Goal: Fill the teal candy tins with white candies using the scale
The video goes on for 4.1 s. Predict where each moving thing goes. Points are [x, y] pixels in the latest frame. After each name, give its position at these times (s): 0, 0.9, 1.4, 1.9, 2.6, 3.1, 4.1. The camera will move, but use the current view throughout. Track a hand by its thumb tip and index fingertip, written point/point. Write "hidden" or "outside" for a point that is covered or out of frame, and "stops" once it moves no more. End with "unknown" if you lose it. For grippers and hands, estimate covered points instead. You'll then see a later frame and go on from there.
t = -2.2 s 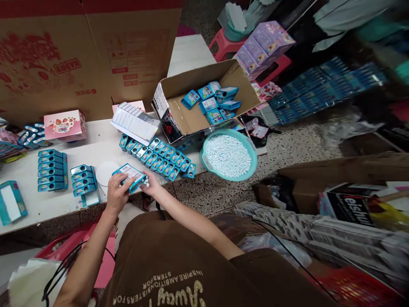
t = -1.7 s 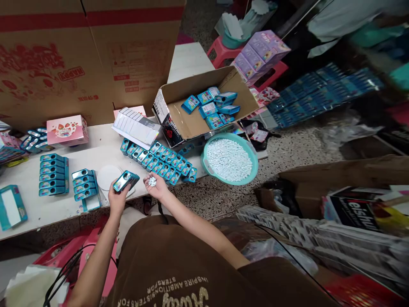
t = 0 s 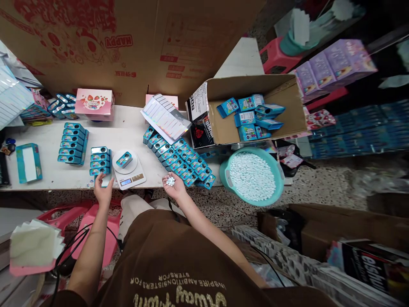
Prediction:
teal candy tin: [124, 159] [124, 158] [145, 164] [145, 163] [142, 166] [124, 157] [123, 162]
handful of white candies: [170, 180] [171, 184] [156, 169] [155, 169] [159, 169] [165, 176] [167, 180]
left hand: [113, 179]/[103, 173] [128, 162]/[122, 155] [147, 173]/[154, 165] [145, 173]/[155, 168] [143, 169]/[141, 160] [128, 159]/[121, 155] [103, 181]/[91, 176]
right hand: [169, 173]/[172, 175] [172, 177]/[174, 178] [156, 161]/[156, 160] [156, 160]/[156, 159] [160, 162]/[161, 162] [167, 168]/[168, 170] [169, 173]/[169, 173]

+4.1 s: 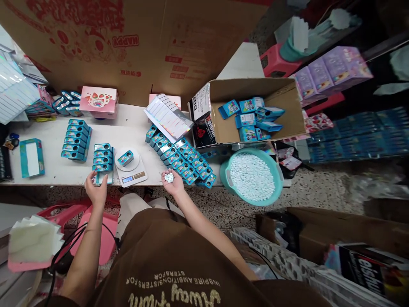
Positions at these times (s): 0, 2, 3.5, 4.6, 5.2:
teal candy tin: [126, 158] [103, 170] [100, 176] stops
handful of white candies: [169, 177] [153, 173] [182, 186] [174, 188] [164, 178]
left hand: [106, 176]/[95, 171] [106, 173]/[100, 159] [129, 158]/[123, 153] [118, 189]/[107, 183] [122, 181]/[113, 174]
right hand: [170, 170]/[171, 170] [156, 166]/[157, 168] [181, 177]/[182, 179] [172, 179]/[174, 181] [164, 171]/[164, 172]

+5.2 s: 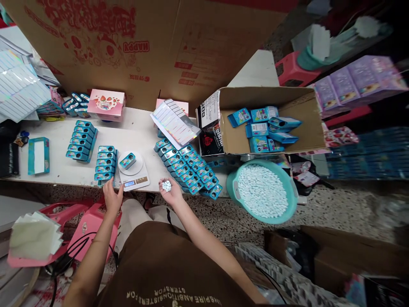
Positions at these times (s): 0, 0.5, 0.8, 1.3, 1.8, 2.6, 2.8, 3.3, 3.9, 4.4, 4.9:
teal candy tin: [128, 161] [128, 161] [128, 161] [128, 161] [128, 161] [128, 161] [128, 161] [127, 164] [136, 169] [130, 164] [131, 159]
handful of white candies: [167, 185] [138, 155] [135, 154] [134, 154] [133, 154] [146, 154] [146, 154] [150, 164] [152, 173] [168, 176] [177, 187]
left hand: [123, 185]/[115, 177] [119, 169]/[116, 163] [117, 174]/[114, 169] [120, 173]/[119, 168] [119, 176]/[119, 172] [114, 199]/[115, 195] [114, 197]/[116, 194] [131, 169]/[119, 162] [136, 176]/[144, 167] [135, 166]/[126, 161] [133, 165]/[125, 154]
right hand: [167, 178]/[167, 179] [142, 145]/[140, 150] [139, 143]/[135, 150] [138, 143]/[134, 151] [137, 145]/[134, 151] [150, 147]/[148, 152] [151, 147]/[148, 152] [151, 157]/[151, 161] [153, 166]/[154, 166] [169, 170]/[169, 171] [177, 181]/[177, 181]

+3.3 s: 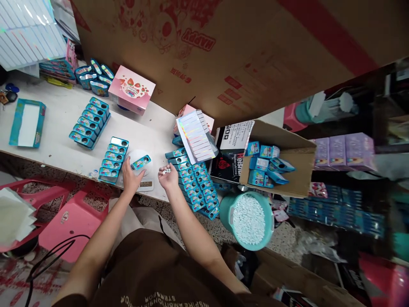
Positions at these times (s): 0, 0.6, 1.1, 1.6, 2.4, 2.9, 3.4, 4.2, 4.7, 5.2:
teal candy tin: [141, 163] [161, 178] [150, 167] [151, 161] [151, 164] [146, 160] [171, 183] [144, 161] stops
handful of white candies: [166, 171] [168, 181] [183, 189] [187, 201] [190, 205] [189, 207] [177, 191] [181, 199] [182, 199] [179, 195]
left hand: [142, 170]/[131, 158] [156, 183]/[168, 176] [154, 170]/[144, 161] [149, 168]/[144, 153] [138, 166]/[132, 157] [148, 166]/[139, 153] [162, 191]/[175, 186] [148, 166]/[141, 157] [139, 171]/[131, 159] [128, 184]/[122, 176]
right hand: [169, 163]/[169, 168] [170, 174]/[172, 175] [185, 182]/[187, 185] [189, 194]/[190, 196] [192, 198]/[193, 200] [192, 200]/[193, 201] [180, 186]/[181, 185] [184, 188]/[187, 197] [183, 192]/[185, 196] [179, 189]/[179, 189]

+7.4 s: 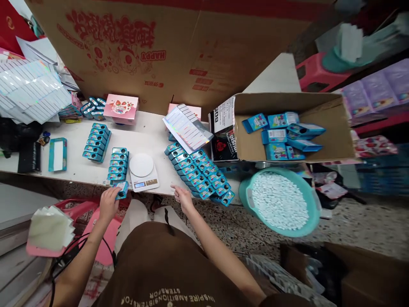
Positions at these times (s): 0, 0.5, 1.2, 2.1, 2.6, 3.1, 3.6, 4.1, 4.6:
teal candy tin: [116, 177] [116, 177] [116, 177] [109, 161] [100, 146] [93, 145] stops
teal candy tin: [120, 188] [114, 185] [114, 182] [108, 166] [99, 152] [91, 151] stops
teal tray of candy tins: [118, 168] [118, 168] [118, 168] [114, 153] [102, 140] [96, 138] stops
empty teal display tray: [58, 155] [58, 155] [58, 155] [58, 155] [58, 155] [58, 155] [58, 155] [71, 185] [114, 166]
left hand: [117, 197]/[122, 188] [110, 191]/[118, 184] [114, 183]/[106, 171] [109, 162]/[113, 163] [103, 154]/[103, 153] [125, 162]/[122, 165] [75, 164]/[61, 167] [82, 195]/[81, 196] [120, 178]/[119, 180]
right hand: [174, 185]/[170, 187] [164, 184]/[161, 185] [141, 173]/[139, 176] [122, 139]/[124, 142] unknown

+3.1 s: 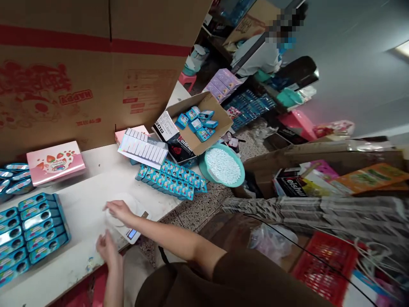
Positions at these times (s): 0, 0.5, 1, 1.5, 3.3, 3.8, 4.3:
empty teal display tray: outside outside outside [89, 247] stops
left hand: [103, 231]/[100, 236] outside outside [108, 256]/[107, 259] [121, 236]/[103, 224] [118, 252]/[105, 242] [119, 248]/[107, 240]
right hand: [104, 201]/[105, 211] [181, 222]/[190, 228] [157, 239]/[167, 244] [155, 232]/[163, 242] [195, 220]/[198, 231] [191, 221]/[194, 231] [186, 218]/[189, 229]

